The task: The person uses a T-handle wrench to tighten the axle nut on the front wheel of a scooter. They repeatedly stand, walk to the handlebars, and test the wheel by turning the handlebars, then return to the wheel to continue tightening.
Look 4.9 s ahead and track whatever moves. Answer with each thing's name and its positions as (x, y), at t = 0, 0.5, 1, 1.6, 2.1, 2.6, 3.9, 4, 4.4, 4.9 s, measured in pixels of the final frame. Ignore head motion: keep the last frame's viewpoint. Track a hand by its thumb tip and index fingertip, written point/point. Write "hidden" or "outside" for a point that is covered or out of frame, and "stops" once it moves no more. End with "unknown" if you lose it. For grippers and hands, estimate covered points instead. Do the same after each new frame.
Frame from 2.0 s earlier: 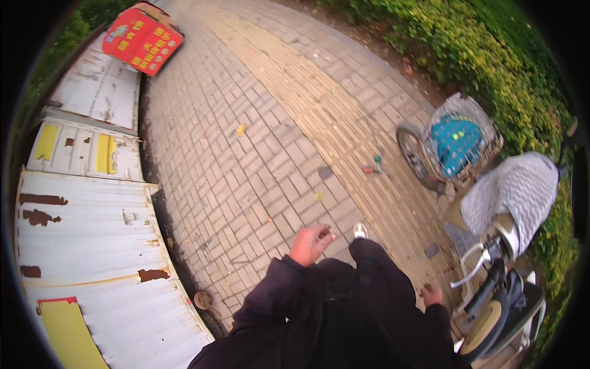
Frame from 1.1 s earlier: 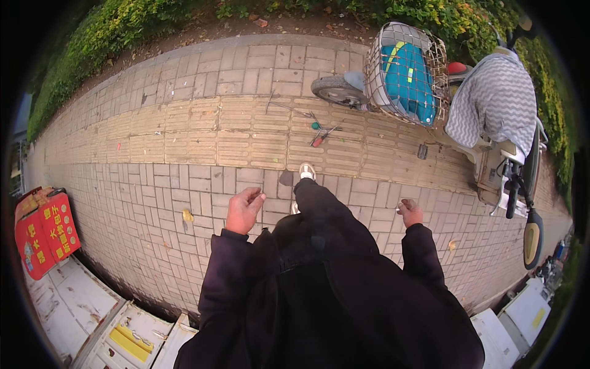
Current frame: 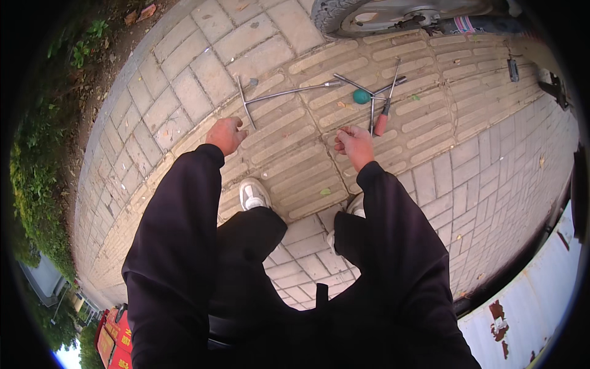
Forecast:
metal T-handle wrench: (281, 93) (287, 92) (295, 90) (321, 54) (329, 49) (328, 45) (328, 50) (325, 45) (328, 49) (327, 50)
left hand: (246, 132)/(239, 125) (249, 106)/(248, 100) (262, 108)/(271, 113) (279, 72)/(284, 72) (286, 64)/(292, 64) (282, 65)/(285, 58) (287, 76)/(295, 78) (285, 74)/(290, 71) (287, 69)/(296, 83) (287, 71)/(291, 74)
right hand: (338, 133)/(335, 134) (310, 108)/(310, 109) (324, 65)/(315, 69) (347, 37)/(341, 41) (357, 32)/(349, 36) (355, 30)/(348, 33) (362, 28)/(350, 31) stops

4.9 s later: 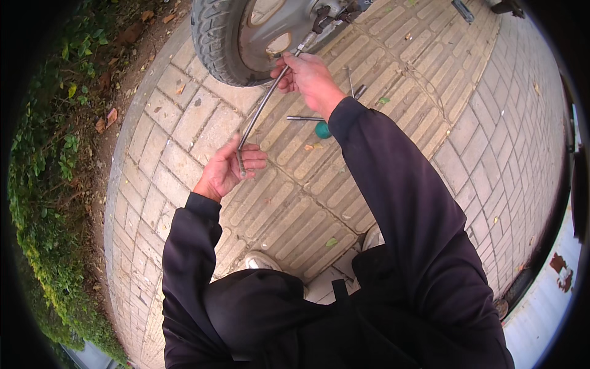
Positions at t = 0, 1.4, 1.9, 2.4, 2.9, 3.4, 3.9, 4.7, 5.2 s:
metal T-handle wrench: (265, 100) (265, 97) (264, 97) (258, 98) (258, 107) (265, 95) (264, 94) (269, 91) (267, 83)
left hand: (236, 139)/(246, 138) (235, 134)/(258, 146) (241, 146)/(256, 143) (237, 139)/(244, 136) (234, 150)/(242, 150) (234, 131)/(248, 135) (225, 134)/(247, 136) (246, 130)/(249, 129) (242, 122)/(243, 123)
right hand: (286, 53)/(277, 65) (290, 47)/(282, 61) (292, 46)/(284, 58) (293, 45)/(283, 56) (280, 62)/(274, 74) (292, 48)/(285, 60) (292, 46)/(284, 58) outside outside

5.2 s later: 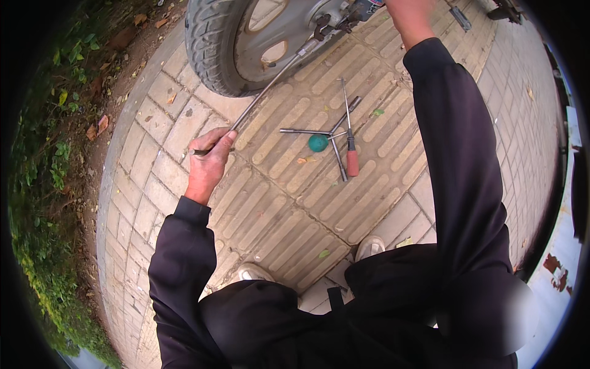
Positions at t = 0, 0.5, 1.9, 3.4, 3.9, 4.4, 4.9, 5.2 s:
metal T-handle wrench: (260, 95) (263, 97) (258, 108) (257, 107) (245, 103) (253, 111) (251, 107) (257, 110)
left hand: (234, 136)/(235, 137) (233, 139)/(234, 140) (231, 147)/(232, 130) (197, 144)/(245, 156) (223, 144)/(185, 119) (215, 139)/(246, 147) (221, 145)/(227, 136) (220, 152)/(218, 126)
right hand: outside outside (269, 69)/(271, 83) (281, 62)/(272, 75) (284, 57)/(271, 70) (287, 55)/(276, 70) (286, 52)/(276, 64) (286, 53)/(279, 65)

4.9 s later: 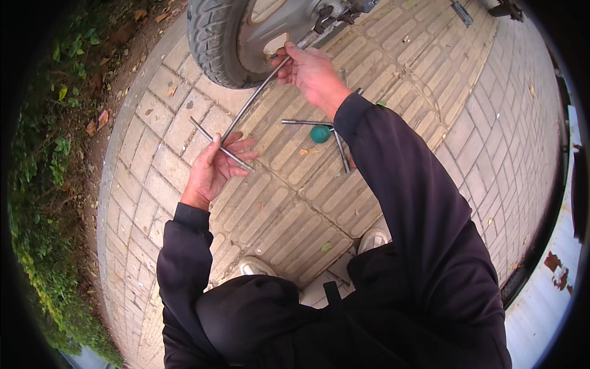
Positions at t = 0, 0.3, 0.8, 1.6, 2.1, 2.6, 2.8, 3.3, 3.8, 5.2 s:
metal T-handle wrench: (253, 96) (259, 99) (260, 99) (262, 99) (255, 109) (240, 176) (246, 177) (246, 177) (246, 177) hidden
left hand: (222, 135)/(229, 127) (221, 143)/(219, 117) (230, 138)/(227, 117) (218, 148)/(226, 134) (233, 151)/(233, 139) (224, 206)/(231, 211) (225, 213)/(227, 227) (216, 240)/(225, 258) unknown
right hand: (288, 43)/(278, 55) (288, 44)/(280, 56) (288, 43)/(280, 55) (289, 45)/(283, 56) (282, 59)/(276, 68) (262, 143)/(265, 155) (270, 125)/(277, 140) (425, 177)/(420, 170) (528, 309)/(523, 302) unknown

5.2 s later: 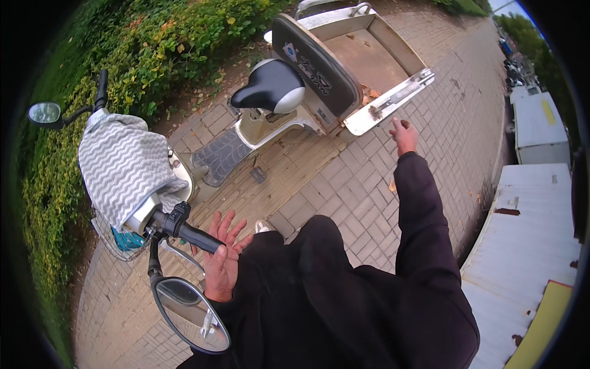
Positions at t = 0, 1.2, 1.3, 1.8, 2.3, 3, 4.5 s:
three-wheeled scooter with wire basket: (249, 134) (231, 155) (233, 152) (237, 150) (236, 147) (254, 128) (250, 127)
left hand: (220, 248)/(219, 214) (201, 238)/(198, 233) (201, 236)/(199, 231) (204, 226)/(202, 223) (199, 225)/(198, 224) (185, 229)/(197, 226) (170, 213)/(166, 219)
right hand: (394, 117)/(400, 121) (407, 90)/(407, 95) (408, 91)/(407, 95) (408, 90)/(409, 93) (406, 89)/(405, 93) (399, 84)/(396, 86) (403, 94)/(403, 99)

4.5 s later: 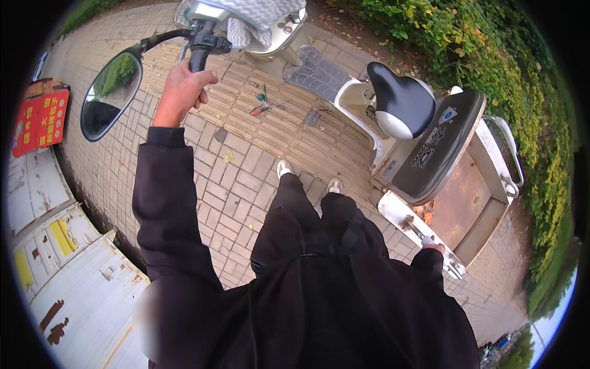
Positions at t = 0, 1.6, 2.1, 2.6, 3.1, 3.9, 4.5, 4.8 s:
three-wheeled scooter with wire basket: (355, 97) (389, 158) (397, 171) (404, 168) (404, 163) (397, 158) (382, 152) (381, 145)
left hand: (212, 73)/(207, 71) (286, 220)/(280, 214) (289, 244)/(276, 234) (292, 247)/(280, 243) (287, 246)/(275, 242) (283, 241)/(271, 238) stops
right hand: (441, 242)/(436, 242) (476, 10)/outside (455, 34)/(449, 28) (457, 33)/(450, 27) (453, 31)/(450, 32) (444, 11)/(444, 19) (435, 1)/(431, 3) outside/(433, 4)

